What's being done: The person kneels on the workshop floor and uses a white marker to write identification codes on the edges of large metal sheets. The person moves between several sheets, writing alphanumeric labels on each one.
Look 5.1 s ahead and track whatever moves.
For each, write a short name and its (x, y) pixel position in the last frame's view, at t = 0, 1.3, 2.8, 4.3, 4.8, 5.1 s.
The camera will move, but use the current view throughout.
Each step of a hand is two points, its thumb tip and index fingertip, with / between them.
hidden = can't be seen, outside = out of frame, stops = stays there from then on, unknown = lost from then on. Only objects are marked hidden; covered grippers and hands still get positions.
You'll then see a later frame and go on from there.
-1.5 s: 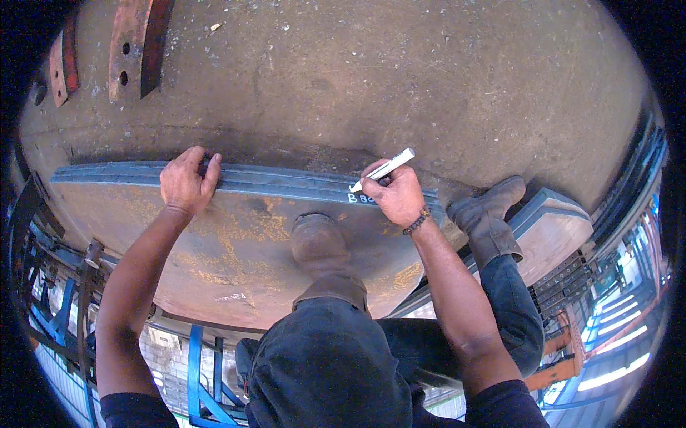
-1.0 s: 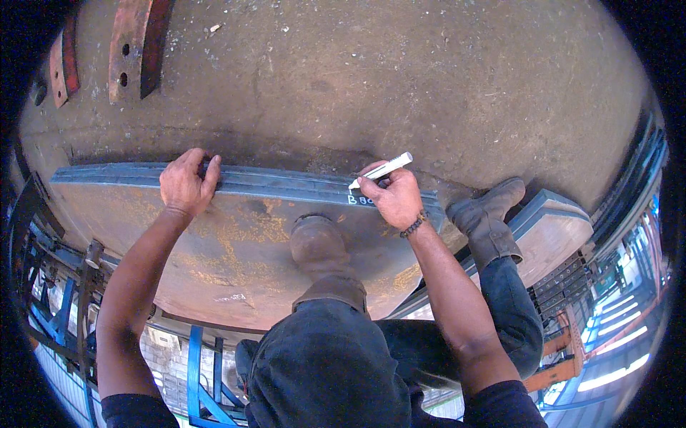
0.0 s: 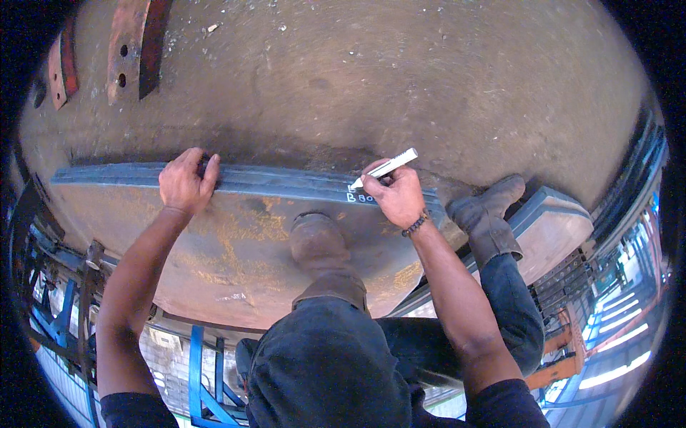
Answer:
white marker pen: (386, 168) (395, 171) (393, 173) (409, 174) (421, 173) (416, 173)
right hand: (366, 179)/(367, 177) (375, 181)/(376, 177) (373, 182)/(375, 179) (388, 183)/(389, 180) (400, 181)/(400, 177) (397, 183)/(397, 178)

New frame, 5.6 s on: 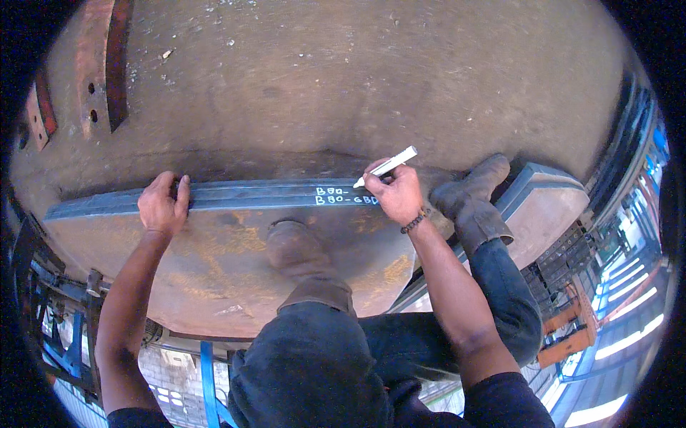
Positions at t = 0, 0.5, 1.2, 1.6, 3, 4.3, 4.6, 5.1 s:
right hand: (367, 178)/(369, 174) (366, 181)/(369, 176) (371, 182)/(372, 178) (374, 180)/(376, 175) (375, 183)/(376, 177) (379, 181)/(383, 177) stops

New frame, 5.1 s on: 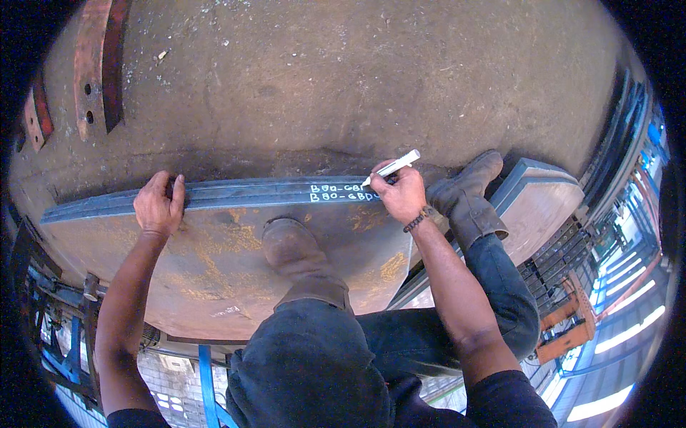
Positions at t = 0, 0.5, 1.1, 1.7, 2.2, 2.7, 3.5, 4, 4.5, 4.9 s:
white marker pen: (392, 167) (408, 167) (402, 169) (403, 170) (407, 170) (410, 161) (346, 149) (344, 152) stops
right hand: (374, 179)/(376, 174) (387, 176)/(388, 172) (383, 178)/(385, 176) (384, 179)/(386, 176) (390, 179)/(390, 177) (389, 169)/(390, 166) (327, 163)/(329, 159) stops

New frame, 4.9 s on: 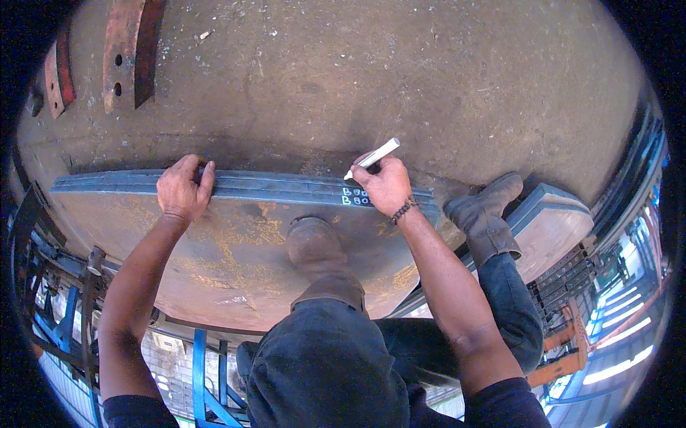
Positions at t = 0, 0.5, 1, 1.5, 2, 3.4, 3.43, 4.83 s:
white marker pen: (373, 157) (372, 158) (372, 158) (375, 158) (386, 154) (382, 165) (382, 165) (387, 162)
right hand: (354, 171)/(358, 165) (356, 172)/(357, 168) (354, 171)/(356, 168) (357, 173)/(359, 168) (365, 167)/(367, 164) (363, 178)/(367, 174) (363, 178)/(366, 174) (371, 174)/(373, 169)

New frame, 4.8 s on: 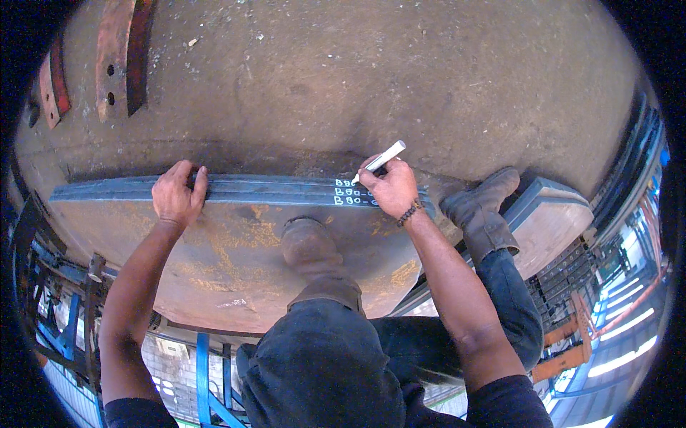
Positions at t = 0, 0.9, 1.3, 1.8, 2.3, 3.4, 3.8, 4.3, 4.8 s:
white marker pen: (381, 160) (390, 161) (403, 158) (396, 161) (395, 162) (395, 163) (400, 162) (398, 162) (408, 162)
right hand: (364, 173)/(366, 169) (372, 174)/(373, 169) (386, 168)/(386, 167) (377, 172)/(379, 168) (376, 174)/(380, 170) (377, 176)/(380, 171) (380, 174)/(382, 170) (383, 176)/(383, 173) (386, 174)/(389, 170)

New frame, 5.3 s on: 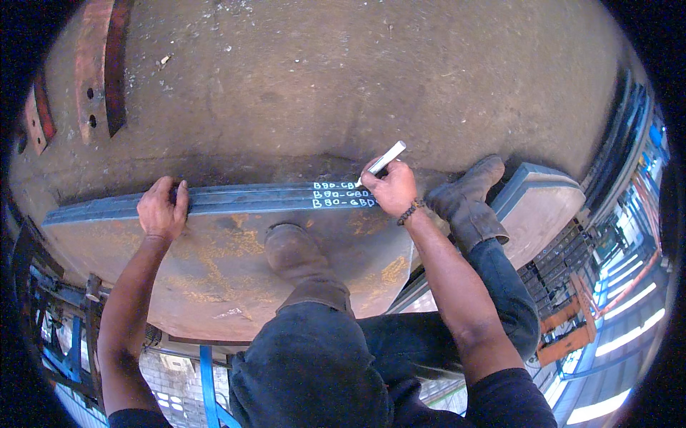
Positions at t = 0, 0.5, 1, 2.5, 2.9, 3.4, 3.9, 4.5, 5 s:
white marker pen: (383, 162) (385, 161) (393, 161) (406, 157) (535, 198) (527, 303) (568, 250) (600, 300) (576, 316)
left hand: (182, 182)/(174, 187) (181, 183)/(173, 189) (181, 183)/(172, 191) (180, 184)/(172, 190) (176, 184)/(170, 187) (176, 183)/(155, 187) (343, 369)/(308, 348) unknown
right hand: (365, 175)/(367, 172) (366, 175)/(369, 170) (374, 174)/(375, 171) (387, 166)/(389, 163) (505, 201)/(509, 188) (525, 306)/(532, 289) (562, 253)/(567, 240) (599, 306)/(599, 295) (574, 323)/(573, 313)

